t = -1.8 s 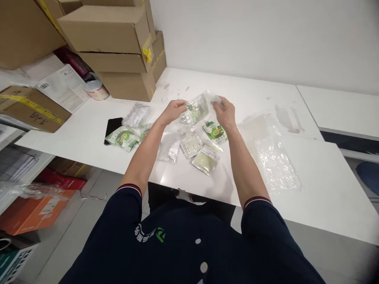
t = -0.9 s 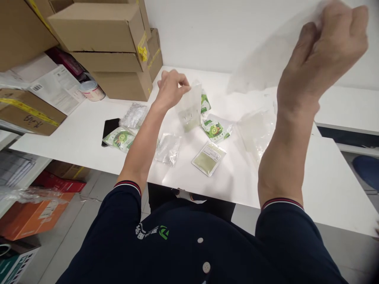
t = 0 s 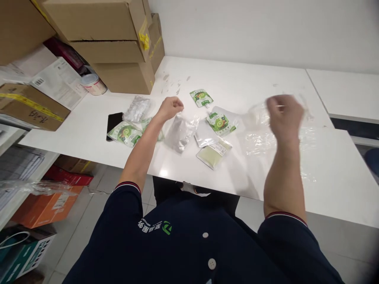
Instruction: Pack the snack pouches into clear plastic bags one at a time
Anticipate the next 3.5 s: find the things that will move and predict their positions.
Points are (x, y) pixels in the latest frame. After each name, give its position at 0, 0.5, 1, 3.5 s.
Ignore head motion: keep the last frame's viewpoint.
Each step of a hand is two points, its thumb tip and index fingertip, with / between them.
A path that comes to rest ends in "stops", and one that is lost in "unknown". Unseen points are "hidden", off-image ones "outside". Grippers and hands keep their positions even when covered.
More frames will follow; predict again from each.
green kiwi-print spout pouch: (150, 127) (150, 127) (155, 133) (183, 124)
green spout pouch with white back: (126, 133) (126, 133) (126, 133) (140, 125)
clear plastic bag: (124, 133) (124, 133) (124, 133) (138, 125)
clear plastic bag with black print: (138, 108) (138, 108) (138, 108) (221, 91)
clear plastic bag: (181, 130) (228, 73) (285, 108) hidden
clear plastic bag: (150, 127) (150, 127) (187, 135) hidden
right hand: (267, 101)/(268, 96) (243, 50)/(234, 44) (175, 118)/(177, 110) (250, 60)/(255, 68)

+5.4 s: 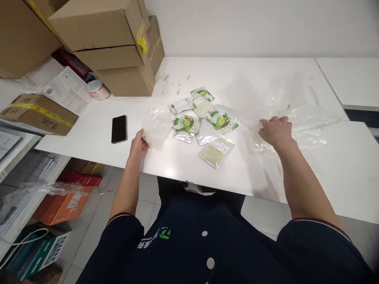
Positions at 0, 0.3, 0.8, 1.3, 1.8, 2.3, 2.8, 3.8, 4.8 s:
green kiwi-print spout pouch: (187, 123) (187, 123) (187, 123) (187, 123) (187, 123) (184, 121) (147, 148) (154, 158) (148, 164)
clear plastic bag: (158, 126) (160, 132) (154, 137) (152, 141) (148, 130) (154, 136) (154, 136) (154, 136) (152, 140)
clear plastic bag with black print: (290, 110) (281, 110) stops
left hand: (144, 130)/(144, 136) (153, 144)/(150, 137) (145, 142)/(149, 140) (150, 171)/(147, 170) (166, 167)/(163, 157) (169, 168)/(167, 158) (153, 172)/(152, 170) (152, 172)/(153, 171) (149, 172)/(152, 170)
right hand: (262, 130)/(260, 128) (217, 129)/(217, 123) (165, 141)/(162, 130) (168, 120)/(167, 118) (175, 104)/(173, 106) (200, 125)/(195, 117) (172, 151)/(160, 142) (170, 171)/(164, 154) (169, 175)/(160, 157)

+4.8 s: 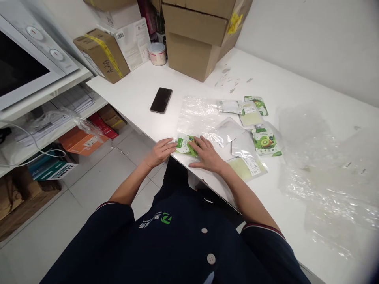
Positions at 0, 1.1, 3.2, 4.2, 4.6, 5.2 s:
green kiwi-print spout pouch: (187, 145) (183, 134) (194, 137) (194, 131) (192, 118) (196, 114)
clear plastic bag: (197, 124) (187, 124) (195, 132) (192, 132) (191, 118) (195, 114)
clear plastic bag with black print: (352, 162) (352, 162) (352, 162) (352, 162) (352, 162) outside
left hand: (173, 152)/(176, 151) (174, 125)/(171, 119) (192, 134)/(187, 125) (190, 116)/(188, 115) (195, 120)/(197, 113) (199, 119)/(200, 113)
right hand: (189, 164)/(189, 143) (196, 147)/(191, 133) (210, 125)/(213, 126) (203, 119)/(205, 118) (201, 112)/(201, 110) (353, 159)/(362, 157)

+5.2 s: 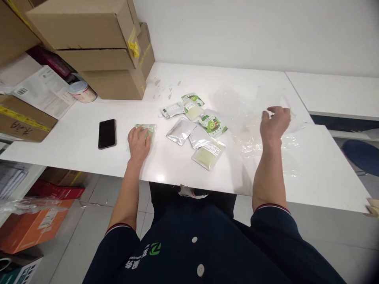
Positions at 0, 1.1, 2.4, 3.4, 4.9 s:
pale green labeled pouch with silver back: (208, 155) (208, 155) (213, 153) (230, 173) (168, 160)
clear plastic bag with black print: (274, 110) (256, 112) (170, 156) (169, 157) (164, 153)
left hand: (150, 137)/(150, 131) (174, 150)/(170, 140) (170, 190)/(176, 180) (168, 187)/(173, 183) (155, 151)/(156, 150)
right hand: (262, 114)/(265, 110) (276, 107)/(270, 113) (219, 167)/(211, 160) (233, 175)/(229, 170) (178, 154)/(179, 150)

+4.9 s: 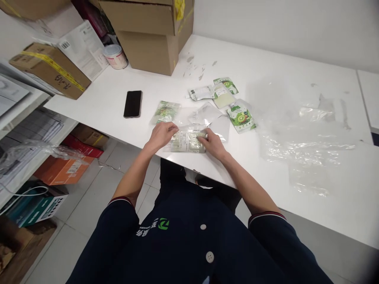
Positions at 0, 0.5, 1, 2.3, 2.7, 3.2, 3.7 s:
pale green labeled pouch with silver back: (188, 141) (189, 141) (192, 148) (190, 145) (192, 149) (191, 151) (175, 151)
clear plastic bag with black print: (188, 132) (188, 131) (187, 144) (190, 139) (192, 143) (191, 149) (175, 150)
left hand: (177, 129)/(177, 129) (176, 151)/(186, 140) (175, 149)/(181, 144) (177, 139)/(175, 130) (189, 133)/(188, 126) (187, 136)/(181, 138) (176, 140)/(173, 137)
right hand: (199, 138)/(200, 134) (196, 137)/(193, 134) (200, 151)/(199, 153) (191, 139)/(197, 136) (196, 134)/(194, 126) (195, 136)/(197, 137) (186, 138)/(189, 143)

